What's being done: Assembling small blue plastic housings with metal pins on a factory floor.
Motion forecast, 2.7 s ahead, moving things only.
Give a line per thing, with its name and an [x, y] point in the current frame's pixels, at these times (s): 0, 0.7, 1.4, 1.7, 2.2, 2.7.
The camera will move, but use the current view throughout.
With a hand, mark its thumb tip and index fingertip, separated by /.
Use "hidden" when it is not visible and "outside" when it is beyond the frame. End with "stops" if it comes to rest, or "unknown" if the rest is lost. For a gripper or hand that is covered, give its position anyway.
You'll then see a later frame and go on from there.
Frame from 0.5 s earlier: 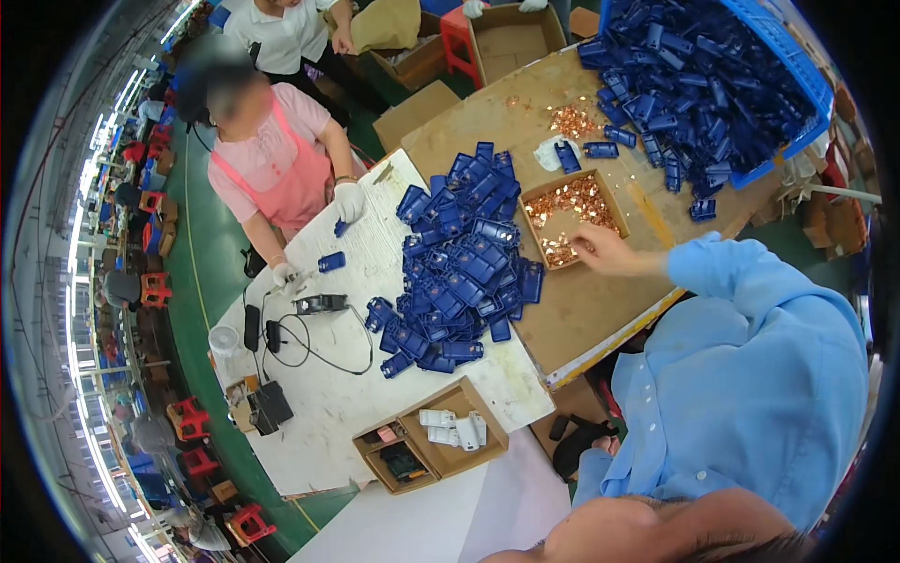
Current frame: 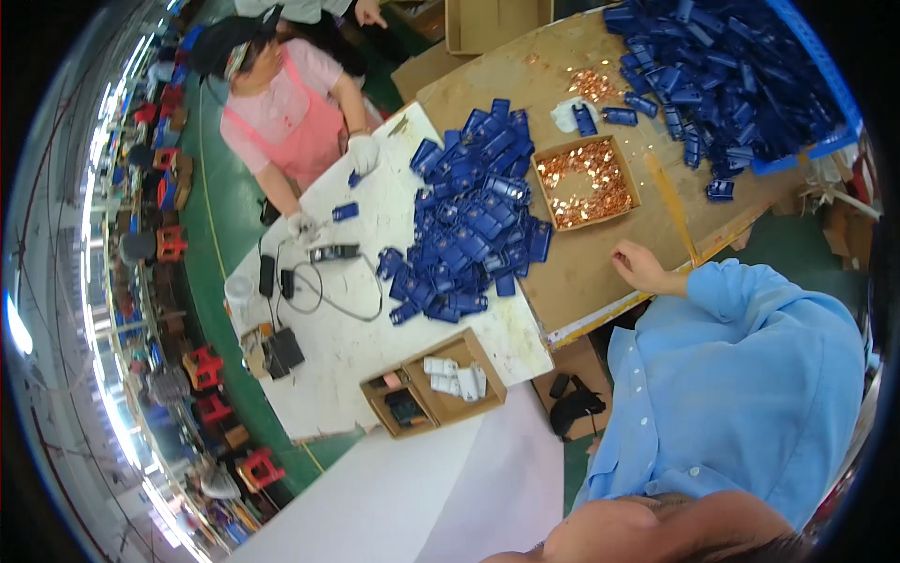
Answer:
small black rectangular device: [560, 384] [560, 384] hidden hidden hidden [601, 391]
left hand: [569, 414]/[574, 428] [605, 417]/[613, 418] [601, 390]/[598, 404] [611, 407]/[616, 411] [614, 394]/[619, 397] [584, 430]/[587, 435]
right hand: [618, 261]/[617, 256] [627, 282]/[622, 277] [623, 372]/[616, 368] [571, 391]/[562, 386] [587, 400]/[581, 394] [611, 383]/[607, 380]

